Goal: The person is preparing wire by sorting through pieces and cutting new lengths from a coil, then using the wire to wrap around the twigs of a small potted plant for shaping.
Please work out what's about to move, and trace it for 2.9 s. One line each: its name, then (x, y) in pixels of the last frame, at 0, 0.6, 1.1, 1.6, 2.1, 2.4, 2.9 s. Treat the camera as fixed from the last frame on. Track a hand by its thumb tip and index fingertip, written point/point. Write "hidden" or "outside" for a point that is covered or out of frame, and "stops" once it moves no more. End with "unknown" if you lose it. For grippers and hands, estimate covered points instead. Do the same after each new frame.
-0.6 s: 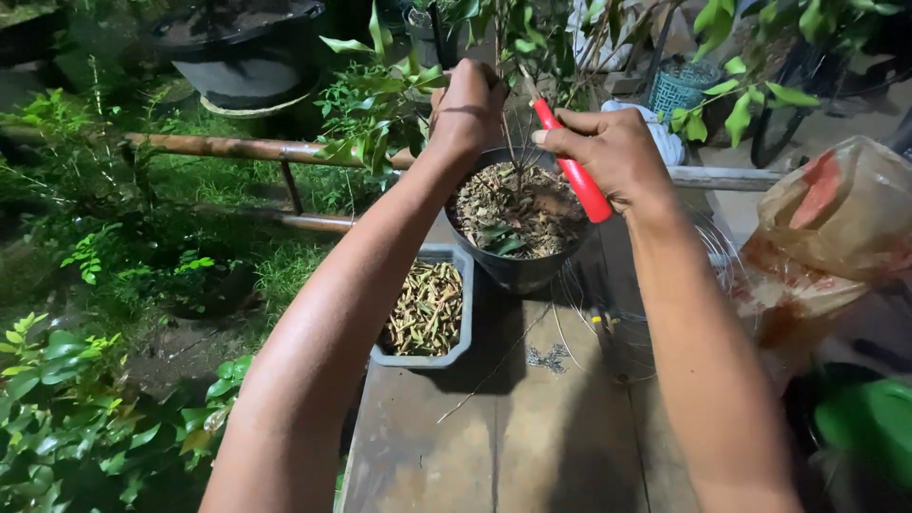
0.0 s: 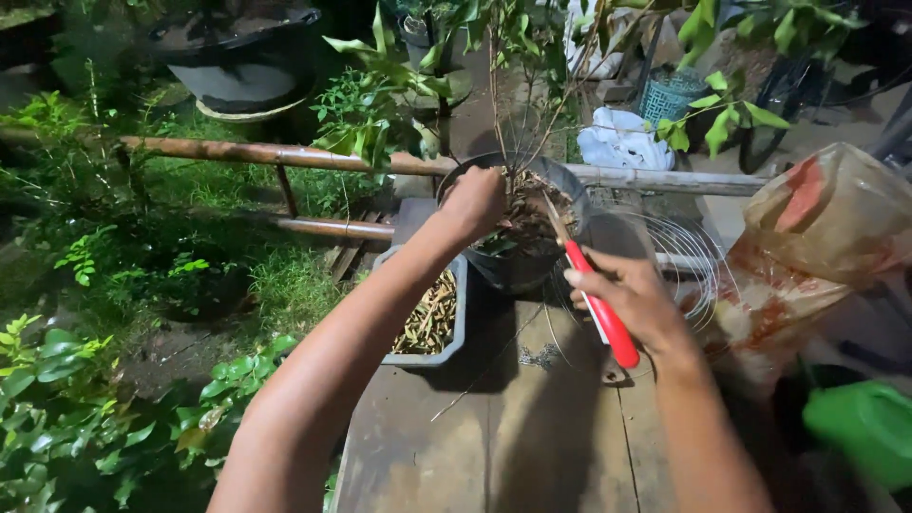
red-handled pruning shears: (590, 289) (632, 345) (628, 374) (636, 376) stops
dark metal pliers: (610, 356) (610, 356) (627, 332) (653, 322) stops
left hand: (497, 205)/(492, 207) (451, 295)/(446, 294) (405, 175)/(395, 172) (399, 144)/(399, 146) (376, 146)/(372, 160) (357, 140)/(358, 150) (375, 136)/(366, 162)
right hand: (570, 280)/(581, 253) (608, 348)/(611, 300) (607, 376)/(604, 312) (616, 376)/(616, 307) stops

